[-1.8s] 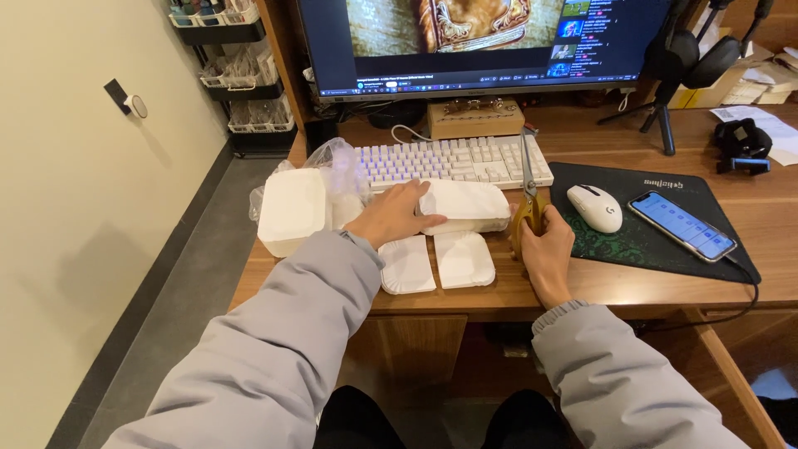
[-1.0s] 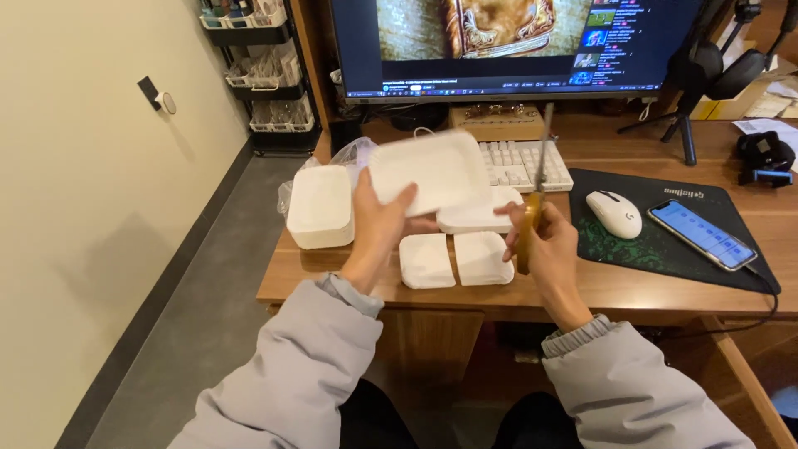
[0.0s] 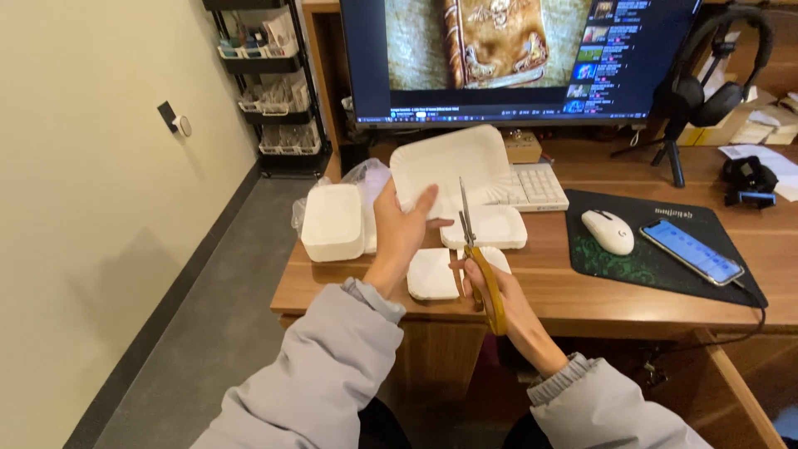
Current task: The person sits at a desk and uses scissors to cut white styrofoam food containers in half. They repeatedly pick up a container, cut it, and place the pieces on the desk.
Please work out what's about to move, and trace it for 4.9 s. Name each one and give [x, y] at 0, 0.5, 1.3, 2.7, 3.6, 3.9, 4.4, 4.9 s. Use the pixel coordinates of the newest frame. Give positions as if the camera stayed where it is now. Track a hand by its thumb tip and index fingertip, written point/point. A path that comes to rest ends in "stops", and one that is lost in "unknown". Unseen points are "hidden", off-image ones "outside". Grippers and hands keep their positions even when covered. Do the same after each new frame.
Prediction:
yellow-handled scissors: [473, 251] [471, 253] [473, 253] [474, 255] [478, 259] [478, 262] [475, 283] [479, 295]
white disposable food tray: [450, 171] [461, 180] [463, 183] [466, 193] [472, 208] [474, 217] [468, 236] [467, 257]
left hand: [429, 184]/[416, 171] [439, 192]/[427, 183] [439, 193]/[429, 183] [451, 212]/[434, 192] [464, 228]/[446, 216] [468, 238]/[445, 217] [458, 254]/[438, 235] [468, 275]/[438, 245]
right hand: [458, 251]/[455, 290] [457, 256]/[455, 294] [461, 261]/[458, 295] [451, 266]/[463, 300] [461, 274]/[456, 288] [457, 272]/[459, 294] [456, 289]/[454, 314] [459, 304]/[462, 333]

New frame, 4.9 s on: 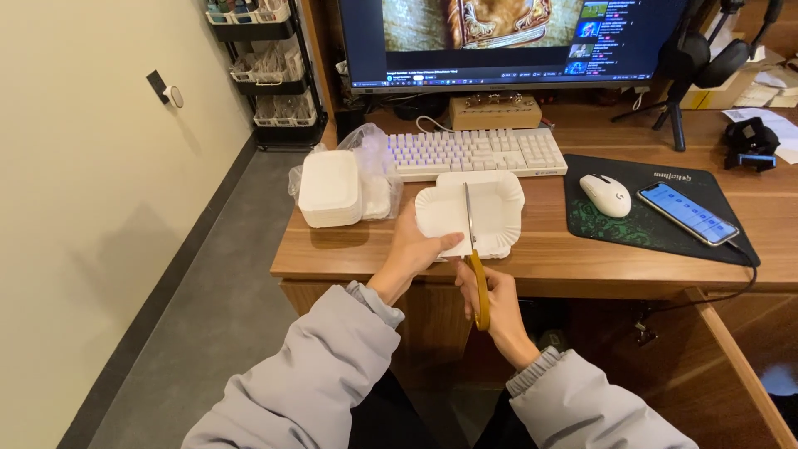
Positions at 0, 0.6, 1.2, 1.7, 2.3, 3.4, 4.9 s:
yellow-handled scissors: [475, 254] [475, 270] [549, 185] [526, 185] [530, 187] [563, 177] [553, 177]
white disposable food tray: [464, 220] [427, 221] [428, 230] [431, 232] stops
left hand: [465, 235]/[435, 207] [441, 234]/[412, 189] [449, 254]/[422, 195] [452, 260]/[429, 201] [388, 209]/[385, 191] [401, 213]/[400, 202] [454, 180]/[454, 171]
right hand: [456, 263]/[458, 291] [461, 283]/[464, 310] [528, 195]/[535, 211] [502, 191]/[511, 205] [513, 195]/[514, 211] [536, 199]/[540, 191] [526, 184]/[533, 192]

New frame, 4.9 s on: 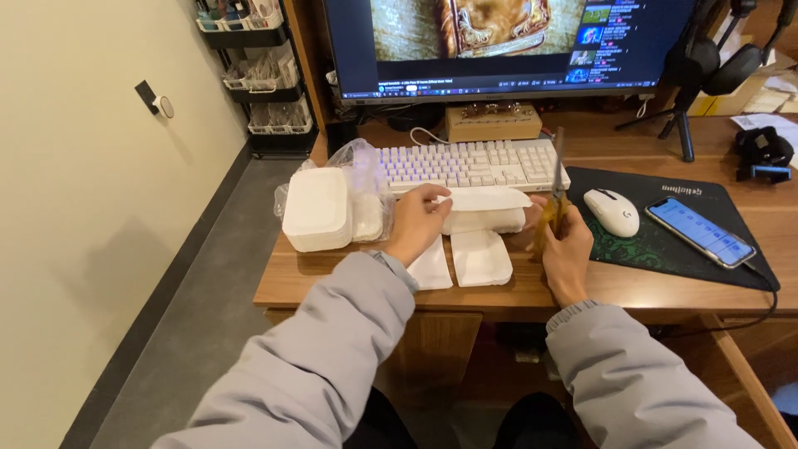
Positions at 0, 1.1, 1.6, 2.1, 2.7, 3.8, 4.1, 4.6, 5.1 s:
yellow-handled scissors: [554, 202] [462, 239] [459, 246] [457, 247] [458, 248] [457, 251] [456, 252] [459, 246] [465, 246]
white disposable food tray: [484, 198] [420, 123] [434, 148] [443, 171] [448, 173] [449, 172] [449, 173] [455, 182] [462, 194]
left hand: [448, 202]/[447, 192] [397, 154]/[377, 130] [409, 171]/[394, 155] [418, 192]/[407, 179] [419, 193]/[412, 183] [421, 192]/[413, 185] [423, 194]/[416, 184] [427, 205]/[421, 192] [438, 214]/[429, 204]
right hand: [524, 209]/[532, 217] [450, 249]/[443, 264] [450, 255]/[438, 271] [452, 259]/[438, 277] [451, 258]/[435, 274] [440, 263]/[445, 295] [438, 266]/[448, 300] [438, 263]/[446, 291] [443, 257]/[447, 279]

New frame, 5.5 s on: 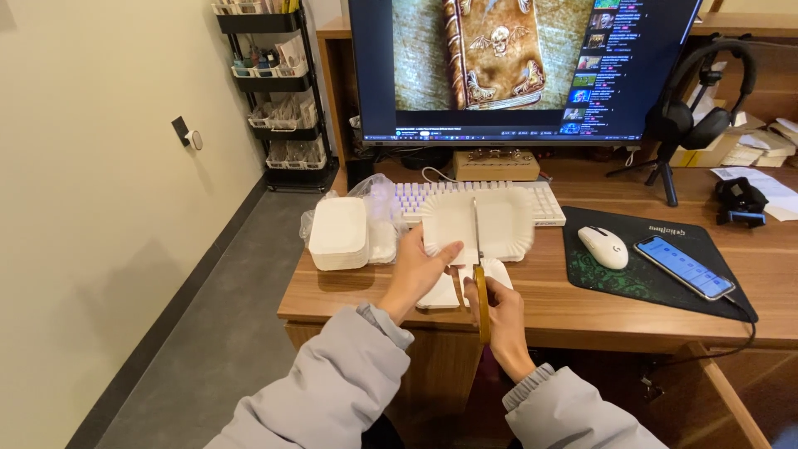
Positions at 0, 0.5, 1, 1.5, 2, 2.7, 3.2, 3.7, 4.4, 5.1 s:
yellow-handled scissors: [480, 267] [477, 282] [473, 295] [534, 268] [558, 224] [544, 224] stops
white disposable food tray: [475, 226] [469, 244] [461, 267] [431, 277] [439, 272] stops
left hand: [460, 243]/[447, 232] [448, 249]/[432, 208] [455, 270]/[441, 232] [442, 270]/[427, 240] [456, 300]/[439, 254] [462, 307]/[448, 256] [461, 306]/[450, 260] [494, 295]/[489, 275] [502, 298]/[498, 282] [459, 247]/[456, 228]
right hand: [461, 280]/[463, 302] [456, 291]/[459, 314] [455, 308]/[456, 331] [528, 276]/[520, 294] [544, 229]/[546, 241] [543, 237]/[545, 243] [538, 236]/[542, 248] [535, 236]/[541, 248] [537, 236]/[541, 244] [545, 243]/[551, 245]

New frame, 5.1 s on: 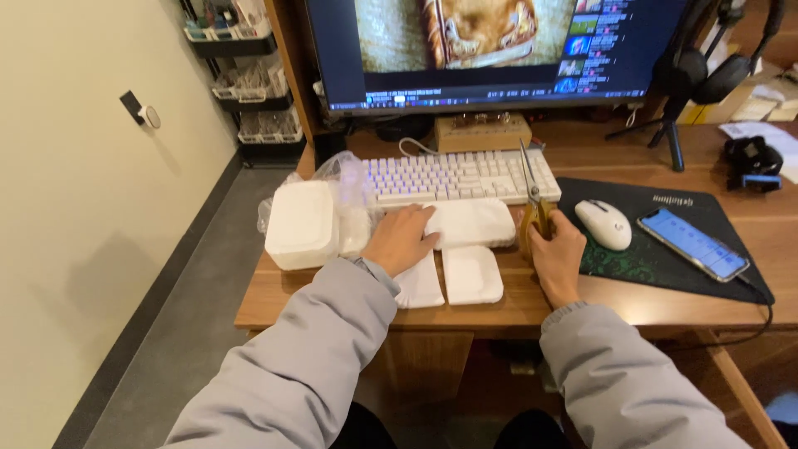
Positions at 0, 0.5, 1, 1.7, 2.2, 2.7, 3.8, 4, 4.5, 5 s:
yellow-handled scissors: [534, 202] [536, 201] [534, 202] [555, 203] [543, 200] [504, 236] [449, 248] stops
white disposable food tray: [469, 221] [469, 221] [467, 221] [466, 209] [447, 195] [402, 143] [436, 174] stops
left hand: [437, 236]/[433, 213] [413, 234]/[428, 235] [418, 240]/[432, 225] [437, 219]/[409, 186] [410, 215]/[389, 189] [370, 180]/[322, 125] [397, 194]/[365, 123] [397, 198]/[368, 128] stops
right hand: [535, 226]/[543, 228] [530, 226]/[533, 231] [531, 227]/[535, 227] [529, 209]/[531, 217] [539, 225]/[544, 224] [487, 246]/[482, 255] [437, 258]/[427, 267] stops

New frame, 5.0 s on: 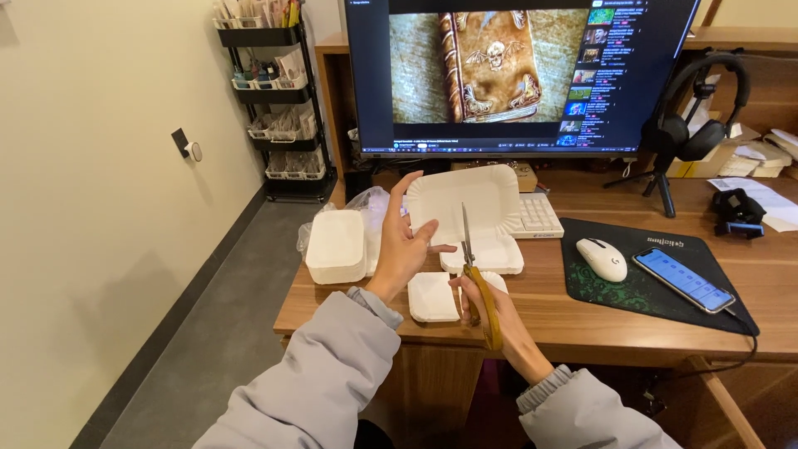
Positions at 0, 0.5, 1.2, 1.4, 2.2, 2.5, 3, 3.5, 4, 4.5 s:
yellow-handled scissors: [471, 267] [472, 269] [474, 271] [474, 271] [476, 280] [481, 281] [483, 290] [477, 309] [480, 328] [575, 252]
white disposable food tray: [463, 205] [464, 207] [465, 204] [466, 204] [472, 228] [476, 239] [477, 249] [470, 274] [438, 278] [434, 287]
left hand: [431, 221]/[413, 167] [429, 222]/[412, 168] [433, 221]/[413, 167] [435, 223]/[416, 167] [455, 250]/[437, 197] [458, 260]/[441, 205] [458, 269]/[434, 209] [459, 295]/[432, 235] [445, 291]/[421, 248] [446, 295]/[423, 265]
right hand: [461, 276]/[450, 286] [462, 278]/[452, 292] [455, 281]/[463, 311] [456, 283]/[464, 313] [462, 294]/[469, 321] [464, 293]/[460, 309] [462, 296]/[464, 320] [459, 322]/[464, 351] [466, 342]/[470, 369] [556, 253]/[545, 279]

